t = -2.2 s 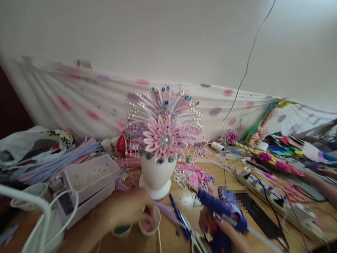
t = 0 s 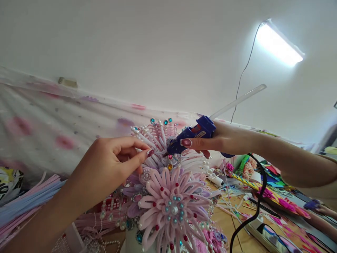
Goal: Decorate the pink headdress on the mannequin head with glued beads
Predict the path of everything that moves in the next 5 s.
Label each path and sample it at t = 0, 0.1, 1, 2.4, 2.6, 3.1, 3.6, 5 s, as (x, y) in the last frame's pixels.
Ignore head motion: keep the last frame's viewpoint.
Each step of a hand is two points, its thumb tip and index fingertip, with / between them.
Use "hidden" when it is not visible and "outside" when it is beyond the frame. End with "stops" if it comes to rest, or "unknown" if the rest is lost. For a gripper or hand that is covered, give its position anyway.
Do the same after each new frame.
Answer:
blue hot glue gun: (192, 136) (192, 136) (222, 138) (240, 146) (239, 145) (238, 147) (242, 144) (318, 160)
left hand: (149, 153)/(149, 153) (148, 152)/(149, 154) (164, 155)/(158, 155) (165, 159)/(158, 164) (163, 157)/(155, 166) (167, 158)/(160, 163) (155, 145)/(153, 151) unknown
right hand: (181, 146)/(193, 154) (181, 150)/(186, 153) (209, 154)/(218, 160) (226, 156)/(234, 169) (226, 156)/(235, 170) (222, 160)/(236, 173) (227, 157)/(241, 170) (309, 170)/(295, 189)

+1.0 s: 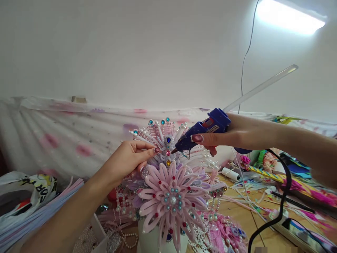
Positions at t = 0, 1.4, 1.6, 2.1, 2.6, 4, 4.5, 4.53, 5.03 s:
blue hot glue gun: (205, 130) (222, 135) (222, 135) (220, 137) (223, 133) (281, 139) (282, 144) (280, 143) (225, 143)
left hand: (159, 152)/(158, 153) (162, 156)/(158, 161) (160, 154)/(155, 163) (163, 155)/(159, 160) (150, 144)/(151, 149) outside/(8, 156) (65, 168)/(69, 190) (67, 164)/(69, 188) (74, 165)/(54, 188)
right hand: (192, 146)/(206, 151) (206, 146)/(223, 158) (205, 146)/(224, 159) (202, 150)/(224, 162) (206, 147)/(228, 158) (260, 149)/(274, 170) (254, 151)/(273, 178) (253, 152)/(271, 177) (211, 148)/(227, 165)

